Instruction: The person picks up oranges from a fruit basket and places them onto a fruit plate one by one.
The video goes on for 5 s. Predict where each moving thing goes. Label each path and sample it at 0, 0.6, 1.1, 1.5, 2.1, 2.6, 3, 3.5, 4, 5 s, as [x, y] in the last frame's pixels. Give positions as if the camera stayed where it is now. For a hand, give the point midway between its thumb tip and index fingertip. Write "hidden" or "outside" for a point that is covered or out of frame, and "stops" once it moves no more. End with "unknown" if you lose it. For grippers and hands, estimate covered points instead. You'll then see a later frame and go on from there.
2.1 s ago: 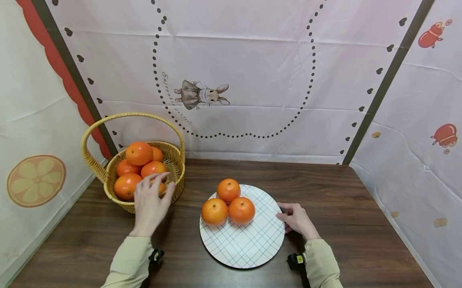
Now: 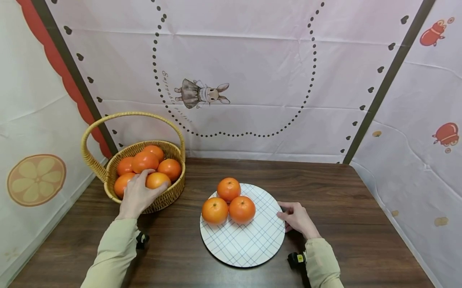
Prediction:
large yellowish orange: [157, 182] [156, 180] [155, 177] [164, 181] [194, 201] [209, 210] [213, 214] [213, 214] [215, 217] [224, 228]
left hand: [152, 176] [150, 174] [149, 173] [161, 176] [190, 196] [205, 206] [210, 211] [211, 212] [212, 213] [220, 224]

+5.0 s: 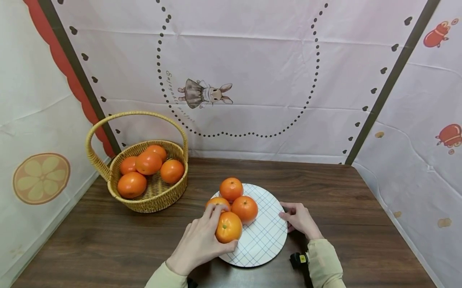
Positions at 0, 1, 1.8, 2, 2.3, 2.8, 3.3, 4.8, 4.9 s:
left hand: [223, 224] [227, 232] [227, 232] [227, 232] [227, 232] [227, 232] [206, 199] [145, 160] [145, 160]

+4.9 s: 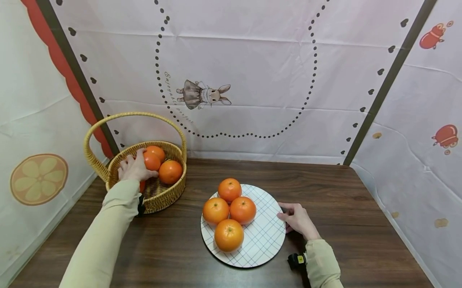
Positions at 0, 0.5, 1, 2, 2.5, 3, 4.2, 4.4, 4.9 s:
reddish orange: [148, 162] [149, 162] [149, 162] [171, 182] [185, 194] [206, 189] [239, 175] [244, 177] [251, 181]

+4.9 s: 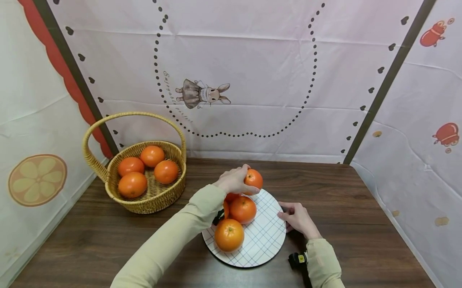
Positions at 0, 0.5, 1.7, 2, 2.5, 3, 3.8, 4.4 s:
reddish orange: [251, 181] [253, 183] [252, 188] stops
left hand: [244, 178] [246, 179] [246, 184] [245, 184] [245, 186] [245, 186] [245, 184] [197, 167]

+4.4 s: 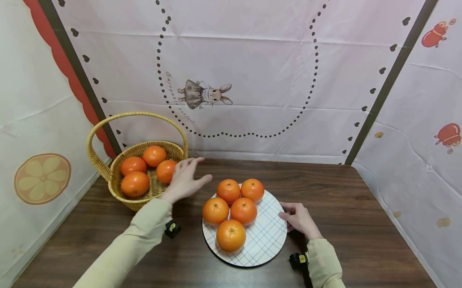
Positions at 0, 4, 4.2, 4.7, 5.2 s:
bright orange: [167, 171] [170, 166] [175, 168] [183, 173] [213, 185]
left hand: [199, 167] [167, 162] [170, 164] [178, 168] [208, 182]

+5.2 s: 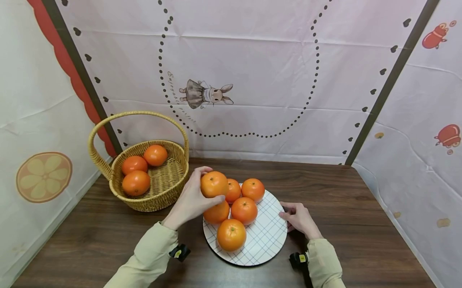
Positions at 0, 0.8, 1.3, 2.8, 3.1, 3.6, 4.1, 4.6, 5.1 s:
bright orange: [214, 185] [247, 193] [263, 194] [271, 200] [271, 201] [271, 205] stops
left hand: [209, 181] [241, 194] [257, 194] [266, 199] [266, 201] [265, 205] stops

